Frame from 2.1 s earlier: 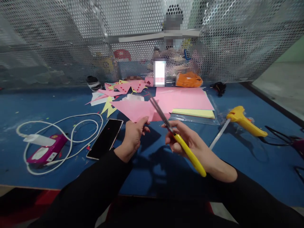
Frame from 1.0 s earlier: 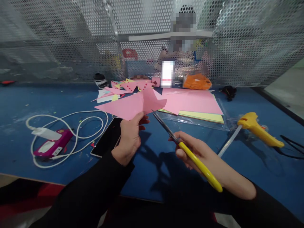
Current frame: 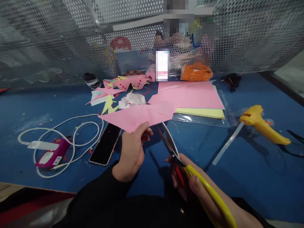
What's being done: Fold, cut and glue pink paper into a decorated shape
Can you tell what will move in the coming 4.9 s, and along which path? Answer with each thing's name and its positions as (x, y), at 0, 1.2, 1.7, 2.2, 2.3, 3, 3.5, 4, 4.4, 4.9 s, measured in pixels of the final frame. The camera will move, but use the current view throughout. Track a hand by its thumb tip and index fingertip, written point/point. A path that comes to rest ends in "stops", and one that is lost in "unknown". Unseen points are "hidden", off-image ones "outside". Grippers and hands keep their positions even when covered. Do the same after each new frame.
folded pink paper: (143, 115) (146, 128) (147, 128) (149, 126) (149, 126) (148, 125) (157, 122) (151, 128) (151, 135) (154, 134)
scissors with yellow and red handles: (185, 168) (179, 167) (179, 168) (179, 167) (179, 166) (178, 167) (187, 162) (187, 157) (183, 159) (183, 161)
left hand: (151, 123)/(149, 128) (161, 134)/(158, 133) (162, 134)/(159, 133) (162, 133)/(159, 135) (162, 133)/(159, 134) (161, 133)/(158, 135) (160, 143)/(163, 159) (152, 126)/(149, 122) (153, 130)/(151, 128) (155, 133)/(153, 129)
right hand: (185, 178)/(170, 160) (180, 176)/(164, 158) (177, 181)/(164, 168) (178, 181)/(165, 166) (177, 182)/(166, 168) (171, 176)/(164, 162) (175, 164)/(173, 154) (180, 163)/(176, 156) (179, 166)/(177, 159) (179, 181)/(180, 163)

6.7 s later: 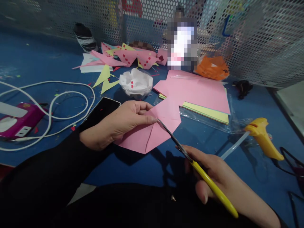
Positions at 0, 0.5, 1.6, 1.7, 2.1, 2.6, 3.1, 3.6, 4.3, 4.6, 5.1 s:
folded pink paper: (154, 130) (151, 127) (155, 132) (154, 133) (158, 136) (153, 147) (156, 148) (157, 146) (162, 142) (160, 144) (160, 143)
scissors with yellow and red handles: (194, 164) (203, 168) (203, 110) (204, 110) (210, 112) stops
left hand: (159, 121)/(159, 115) (158, 117)/(156, 112) (161, 128)/(158, 119) (162, 129)/(158, 120) (168, 134)/(162, 124) (148, 138)/(153, 130) (161, 144)/(165, 138) (159, 142)/(162, 135) (163, 138)/(159, 141) (163, 138)/(159, 141) (161, 136)/(156, 140)
right hand: (184, 183)/(177, 158) (203, 192)/(181, 161) (206, 113)/(211, 113) (200, 122)/(206, 115) (178, 136)/(174, 125) (174, 146)/(169, 140) (173, 146)/(169, 139) (173, 141)/(174, 137) (185, 141)/(184, 138) (175, 141)/(173, 142) (174, 140)/(174, 143)

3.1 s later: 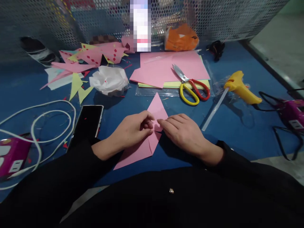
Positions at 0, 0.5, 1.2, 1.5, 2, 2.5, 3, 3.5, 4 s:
folded pink paper: (149, 134) (150, 133) (153, 127) (152, 130) (152, 129) (152, 129) (156, 117) (156, 118) (155, 121)
left hand: (153, 130)/(154, 123) (151, 129)/(151, 121) (153, 124)/(151, 128) (153, 124)/(151, 128) (150, 123)/(148, 128) (150, 123)/(147, 128) (157, 137)/(158, 124) (161, 146)/(158, 125) (157, 145)/(154, 124)
right hand: (164, 127)/(159, 123) (163, 123)/(163, 119) (172, 118)/(171, 116) (165, 122)/(164, 124) (163, 121)/(166, 124) (164, 121)/(166, 124) (165, 121)/(166, 122) (171, 128)/(168, 119) (155, 151)/(158, 125)

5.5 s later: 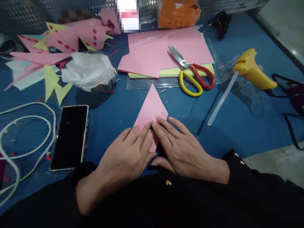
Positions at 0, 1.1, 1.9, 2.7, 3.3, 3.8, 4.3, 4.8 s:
folded pink paper: (151, 117) (152, 120) (153, 122) (148, 125) (146, 131) (149, 133) (156, 140) (155, 140)
left hand: (155, 150)/(152, 131) (158, 153)/(151, 131) (157, 153)/(150, 128) (153, 149)/(141, 132) (132, 145)/(139, 140) (140, 144)/(142, 141) (141, 134)/(144, 132) (140, 134)/(142, 134)
right hand: (149, 165)/(152, 126) (155, 158)/(159, 122) (151, 159)/(159, 123) (163, 122)/(160, 124) (166, 135)/(161, 131) (153, 153)/(156, 152) (158, 132)/(152, 124) (154, 133)/(151, 132)

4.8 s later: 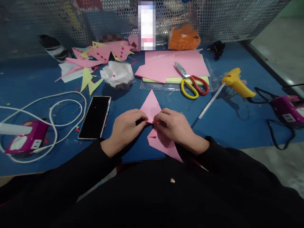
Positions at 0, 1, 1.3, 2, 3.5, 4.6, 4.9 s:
folded pink paper: (157, 127) (154, 123) (154, 122) (154, 123) (157, 125) (153, 117) (153, 117)
left hand: (147, 120)/(148, 121) (138, 116)/(141, 116) (141, 117)/(142, 117) (142, 115)/(142, 117) (153, 136)/(154, 120) (156, 141)/(150, 121) (157, 144)/(151, 122)
right hand: (157, 122)/(155, 121) (158, 120)/(157, 123) (158, 120)/(157, 123) (157, 121)/(158, 123) (162, 118)/(158, 118) (157, 138)/(152, 123) (156, 139)/(152, 124)

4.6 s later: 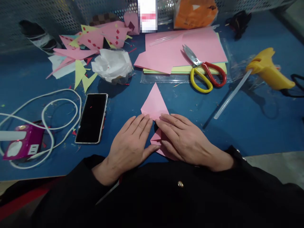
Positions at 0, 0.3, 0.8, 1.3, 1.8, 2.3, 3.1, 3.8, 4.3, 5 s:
folded pink paper: (157, 117) (156, 117) (158, 118) (160, 122) (163, 125) (161, 126) (159, 123) (157, 122) (160, 126) (156, 123)
left hand: (160, 145)/(154, 121) (162, 148)/(155, 122) (161, 143)/(152, 120) (151, 137)/(144, 115) (162, 145)/(158, 121) (164, 148)/(159, 122) (159, 142)/(152, 120) (144, 128)/(148, 116) (146, 126)/(148, 117) (139, 129)/(146, 116)
right hand: (162, 142)/(155, 124) (161, 143)/(156, 125) (163, 139)/(158, 124) (164, 139)/(158, 124) (171, 132)/(162, 119) (168, 136)/(161, 120) (163, 140)/(157, 124) (165, 136)/(156, 123) (167, 136)/(156, 124) (167, 135)/(156, 123)

